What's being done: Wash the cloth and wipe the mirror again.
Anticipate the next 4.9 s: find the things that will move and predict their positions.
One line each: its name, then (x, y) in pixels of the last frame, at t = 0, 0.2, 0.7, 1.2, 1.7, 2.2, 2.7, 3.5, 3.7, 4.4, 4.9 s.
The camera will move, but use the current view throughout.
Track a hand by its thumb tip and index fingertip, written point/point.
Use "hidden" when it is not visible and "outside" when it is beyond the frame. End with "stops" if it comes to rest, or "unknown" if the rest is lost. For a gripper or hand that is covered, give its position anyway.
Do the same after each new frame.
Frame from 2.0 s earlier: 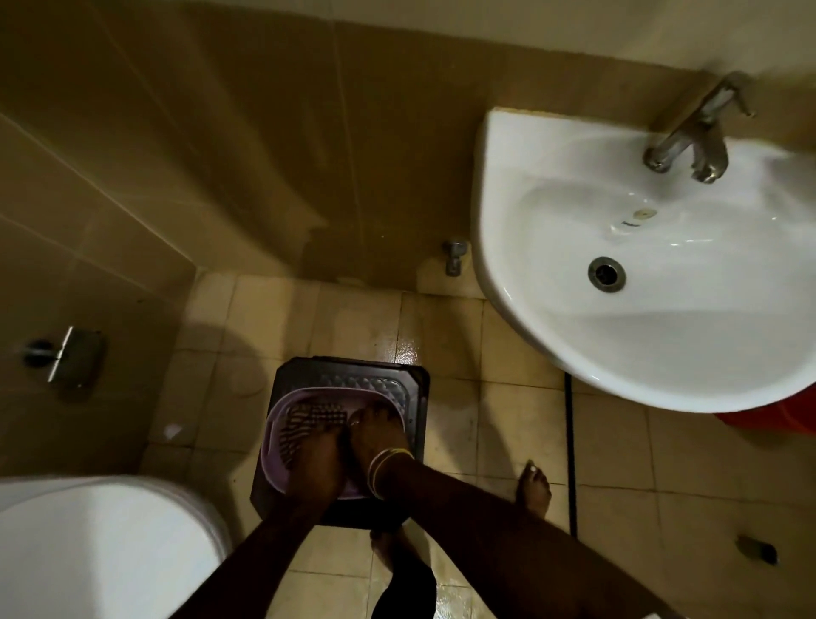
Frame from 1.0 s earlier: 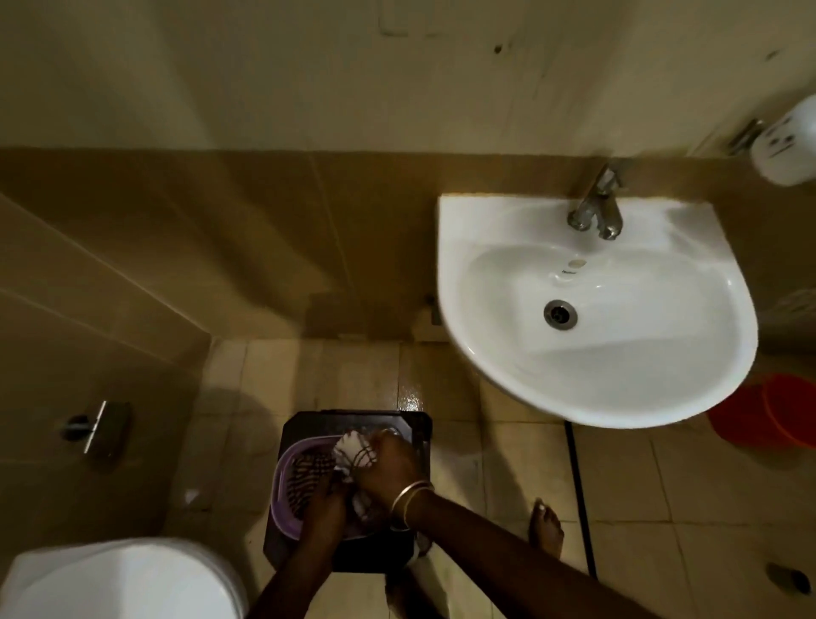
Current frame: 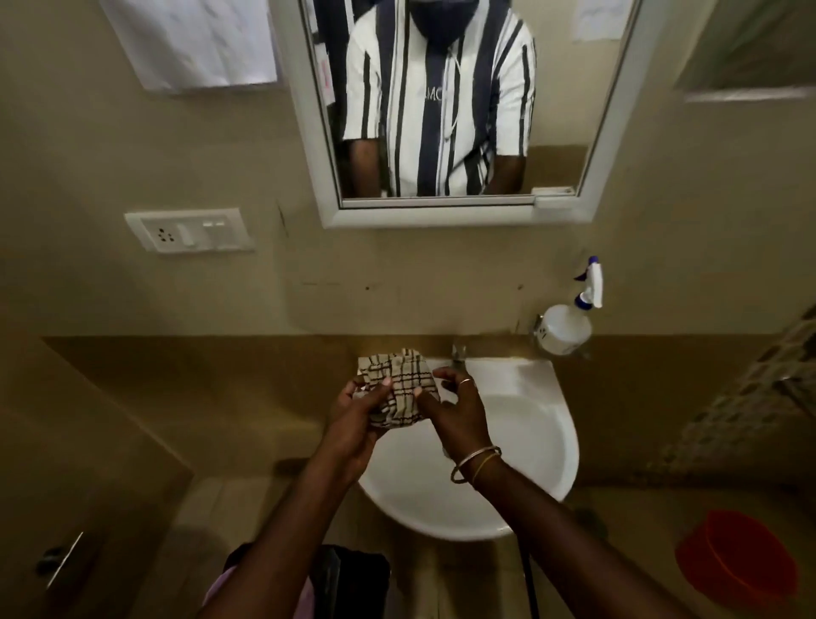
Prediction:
beige plaid cloth: (396, 387) (431, 348) (486, 306) (445, 291) (434, 309) (452, 322) (446, 314) (475, 285) (463, 299) (462, 298) (478, 269)
left hand: (391, 387)/(388, 375) (429, 362)/(423, 346) (451, 319)/(447, 298) (399, 297)/(405, 289) (420, 284)/(417, 296) (433, 263)/(444, 260) (418, 309)/(388, 279) (425, 254)/(429, 254) (423, 257)/(434, 264) (454, 262)/(472, 271) (471, 217)/(466, 214)
right hand: (417, 389)/(433, 375) (426, 365)/(442, 342) (513, 300)/(508, 291) (476, 279)/(473, 256) (445, 282)/(439, 269) (497, 288)/(462, 314) (480, 314)/(485, 278) (524, 258)/(502, 251) (501, 286)/(493, 277) (466, 281)/(452, 278) (484, 259)/(459, 244)

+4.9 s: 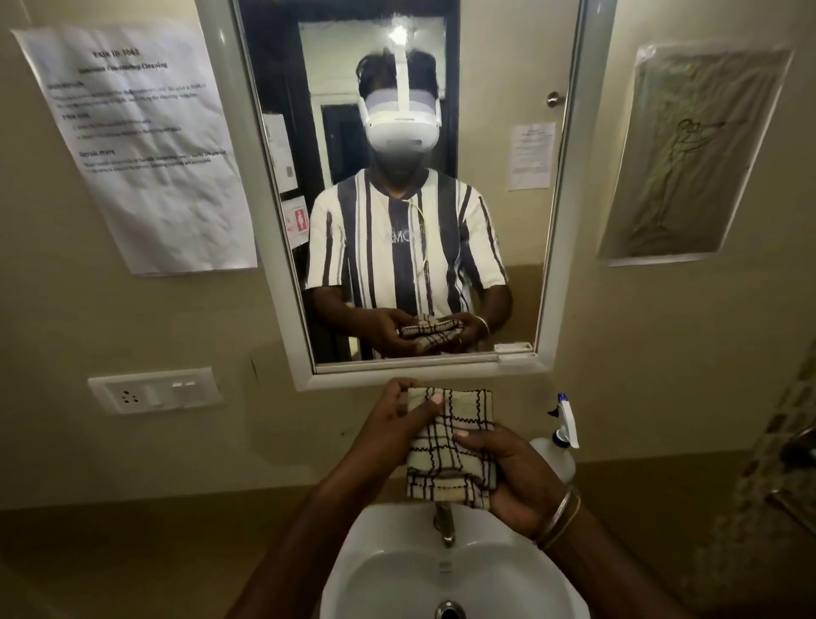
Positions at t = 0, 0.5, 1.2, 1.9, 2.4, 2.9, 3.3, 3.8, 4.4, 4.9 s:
beige plaid cloth: (450, 447) (391, 296) outside outside (541, 5) (479, 28) (344, 51) (356, 73) (516, 98) (320, 147)
left hand: (438, 395)/(433, 388) (328, 267)/(350, 259) (289, 205)/(287, 181) (290, 176)/(280, 136) (284, 192)/(272, 150) (276, 201)/(272, 155) (266, 198)/(262, 158) (266, 194)/(267, 161) (262, 200)/(264, 166) (234, 192)/(235, 156)
right hand: (455, 438)/(429, 422) (394, 282)/(394, 260) (283, 50)/outside (282, 66)/outside (468, 54)/outside (406, 65)/outside (280, 111)/(280, 21) (315, 141)/(301, 63) (450, 125)/(496, 49) (271, 199)/(261, 127)

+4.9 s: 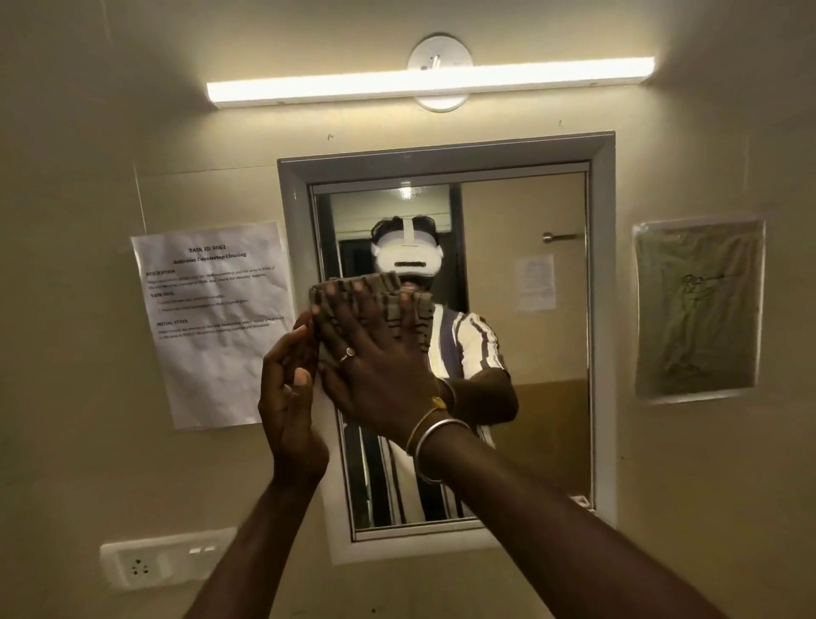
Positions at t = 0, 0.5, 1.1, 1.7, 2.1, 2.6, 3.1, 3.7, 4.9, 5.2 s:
beige plaid cloth: (374, 316) (556, 326) (387, 373) (559, 374) (492, 390) (409, 410) (552, 418) (396, 453) (391, 490) (447, 496)
left hand: (302, 365)/(303, 331) (318, 372)/(323, 337) (308, 371)/(316, 335) (312, 372)/(322, 335) (312, 368)/(321, 335) (339, 372)/(341, 337) (334, 405)/(312, 364) (334, 444)/(315, 401) (341, 516)/(321, 468) (341, 522)/(325, 474)
right hand: (328, 363)/(325, 304) (501, 356)/(521, 300) (345, 418)/(342, 362) (508, 406)/(527, 354) (443, 415)/(460, 363) (377, 457)/(370, 406) (505, 437)/(540, 395) (356, 508)/(348, 455) (356, 548)/(347, 493) (420, 550)/(408, 502)

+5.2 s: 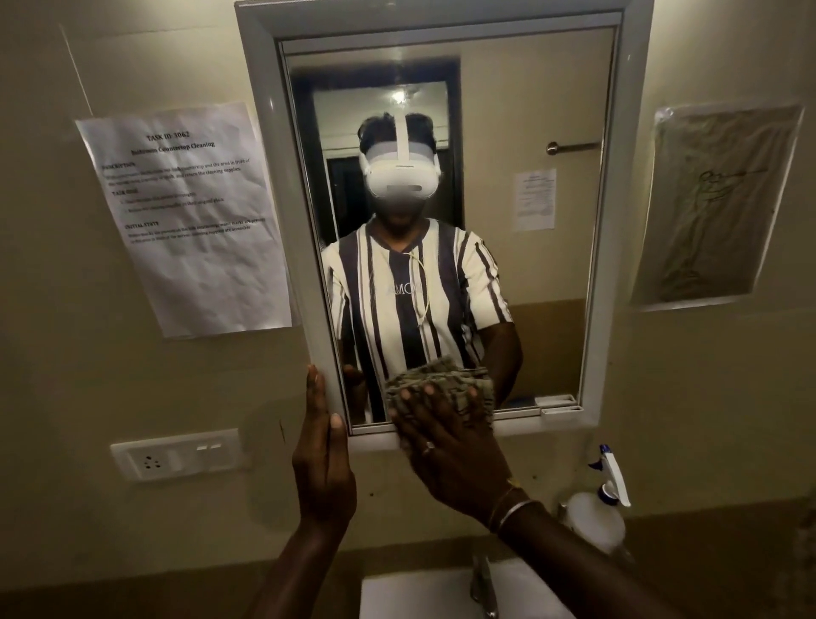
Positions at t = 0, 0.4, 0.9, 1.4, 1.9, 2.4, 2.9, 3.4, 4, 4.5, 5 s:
beige plaid cloth: (440, 396) (500, 409) (378, 420) (342, 335) (313, 172) (298, 28) outside outside (617, 207) (589, 375) (577, 382)
left hand: (337, 417)/(319, 375) (331, 420)/(318, 380) (311, 418)/(308, 378) (273, 349)/(269, 310) (241, 212)/(240, 183) (252, 185)/(243, 154) (268, 176)/(252, 144) (275, 189)/(266, 159) (288, 272)/(277, 243) (317, 376)/(304, 343) (330, 409)/(311, 375)
right hand: (414, 443)/(402, 401) (461, 447)/(462, 403) (351, 469)/(333, 423) (311, 381)/(291, 332) (266, 228)/(252, 161) (265, 110)/(236, 43) (448, 60)/outside (587, 47)/outside (587, 235)/(610, 175) (574, 399)/(579, 361) (579, 419)/(551, 396)

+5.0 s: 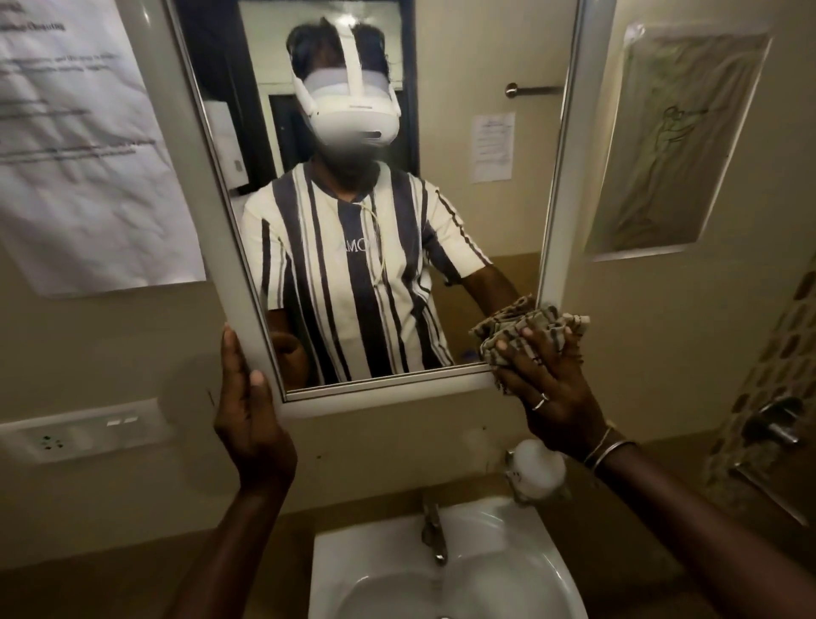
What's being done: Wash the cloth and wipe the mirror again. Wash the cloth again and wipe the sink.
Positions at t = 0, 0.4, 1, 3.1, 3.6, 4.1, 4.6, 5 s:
beige plaid cloth: (528, 336) (475, 365) (333, 388) (419, 507) (439, 579) (434, 585) (405, 532) (402, 542)
left hand: (255, 376)/(229, 338) (253, 381)/(233, 345) (244, 402)/(235, 364) (420, 518)/(422, 508) (425, 573)/(430, 555) (427, 579)/(434, 566) (365, 548)/(367, 535) (334, 561)/(334, 547)
right hand: (528, 373)/(501, 351) (461, 405)/(432, 393) (320, 438)/(291, 423) (430, 516)/(424, 486) (447, 578)/(444, 539) (427, 581)/(435, 548) (395, 562)/(388, 529) (374, 569)/(392, 542)

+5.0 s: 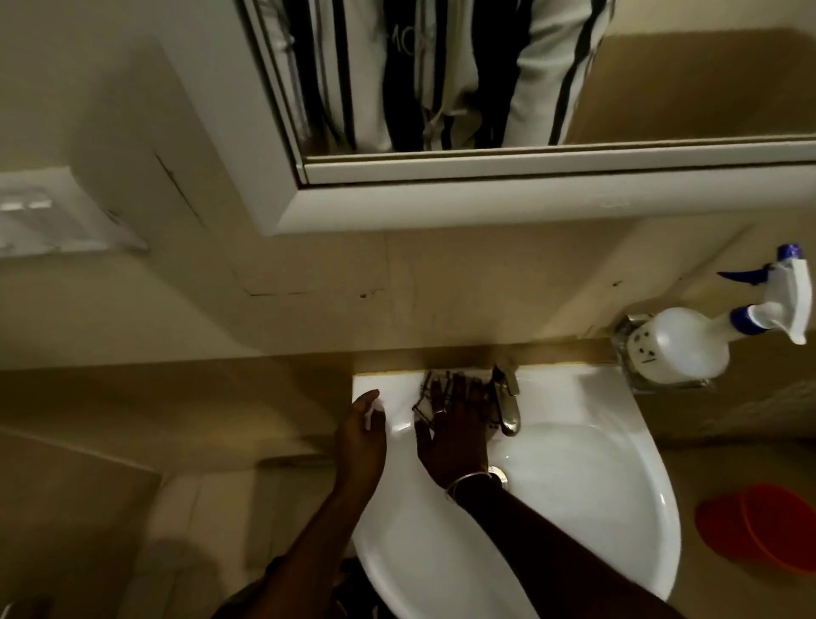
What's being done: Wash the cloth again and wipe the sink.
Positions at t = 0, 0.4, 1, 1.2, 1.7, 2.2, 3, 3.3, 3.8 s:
beige plaid cloth: (455, 396) (394, 402) (437, 397) (390, 410) (362, 511) (362, 486) outside outside (654, 547)
left hand: (377, 409)/(377, 393) (336, 432)/(341, 419) (338, 444)/(346, 433) (332, 451)/(342, 439) (322, 510)/(337, 500) (316, 504)/(332, 495) (408, 594)/(402, 555) (467, 591)/(464, 550) (547, 567)/(542, 531)
right hand: (422, 420)/(443, 393) (352, 427)/(364, 387) (403, 406)/(421, 375) (355, 433)/(357, 403) (341, 551)/(333, 502) (338, 526)/(330, 480) outside outside (657, 609)/(617, 565)

